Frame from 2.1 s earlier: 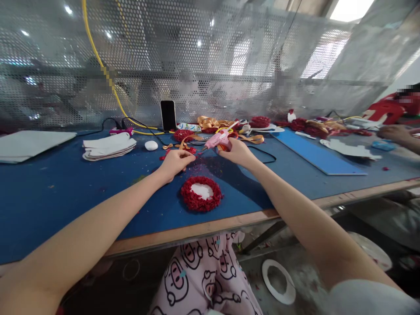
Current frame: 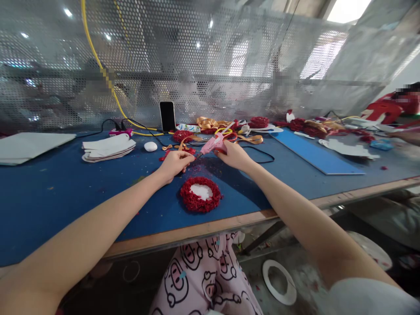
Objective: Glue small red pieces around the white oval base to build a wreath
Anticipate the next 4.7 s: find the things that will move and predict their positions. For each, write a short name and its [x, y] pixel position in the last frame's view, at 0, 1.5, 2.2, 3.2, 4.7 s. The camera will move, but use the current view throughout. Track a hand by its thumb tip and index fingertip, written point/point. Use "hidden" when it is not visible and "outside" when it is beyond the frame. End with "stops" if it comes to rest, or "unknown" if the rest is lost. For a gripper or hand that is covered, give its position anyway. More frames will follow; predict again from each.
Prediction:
red wreath on white oval base: [200, 194] [200, 194] [200, 194] [201, 195] [206, 188]
small red piece: [194, 158] [196, 157] [203, 156] [207, 153] [204, 174]
left hand: [196, 158]/[193, 160] [198, 156]/[196, 159] [205, 157]/[203, 158] [201, 179]/[206, 173] [198, 177]/[205, 174]
right hand: [216, 152]/[221, 152] [217, 138]/[221, 149] [204, 157]/[202, 155] [208, 150]/[208, 152] [211, 176]/[206, 178]

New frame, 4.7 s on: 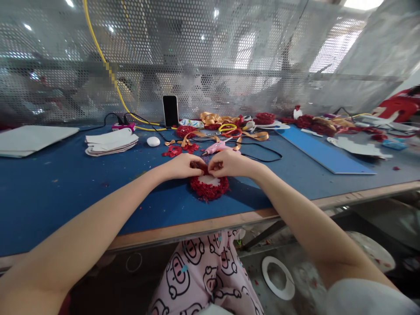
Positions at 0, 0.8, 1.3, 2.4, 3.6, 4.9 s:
pink hot glue gun: [216, 148] [216, 148] [216, 148] [216, 148] [225, 143] [219, 139]
small red piece: hidden hidden hidden hidden [192, 151] [203, 163]
left hand: [202, 173]/[208, 171] [201, 173]/[207, 171] [201, 173]/[206, 171] [195, 164]/[198, 164] [190, 157]/[194, 157] [206, 160]/[204, 159]
right hand: [214, 173]/[210, 175] [213, 174]/[209, 174] [213, 175]/[209, 174] [233, 132]/[225, 132] [224, 152]/[228, 137] [222, 148]/[226, 145]

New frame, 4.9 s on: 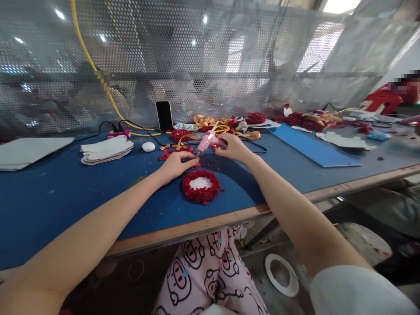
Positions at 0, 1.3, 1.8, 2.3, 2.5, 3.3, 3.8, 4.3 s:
pink hot glue gun: [208, 141] [206, 145] [206, 145] [206, 145] [206, 144] [198, 144] [211, 142] [208, 149]
left hand: [200, 162]/[198, 161] [186, 164]/[196, 168] [187, 165]/[197, 169] [186, 165]/[197, 169] [186, 165]/[197, 169] [186, 165]/[197, 169] [193, 164]/[194, 165] [192, 164]/[193, 166]
right hand: [215, 149]/[219, 146] [214, 152]/[212, 143] [214, 152]/[212, 146] [215, 151]/[212, 147] [215, 150]/[212, 147] [213, 142]/[200, 134] [215, 148]/[217, 143] [204, 163]/[204, 163]

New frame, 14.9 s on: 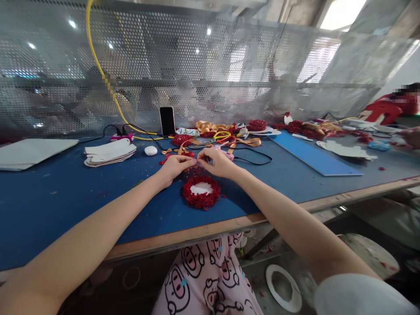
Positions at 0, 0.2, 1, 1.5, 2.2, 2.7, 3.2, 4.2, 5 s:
right hand: [201, 161]/[199, 162] [199, 160]/[197, 160] [209, 149]/[207, 154] [208, 149]/[209, 157] [206, 151]/[204, 157] stops

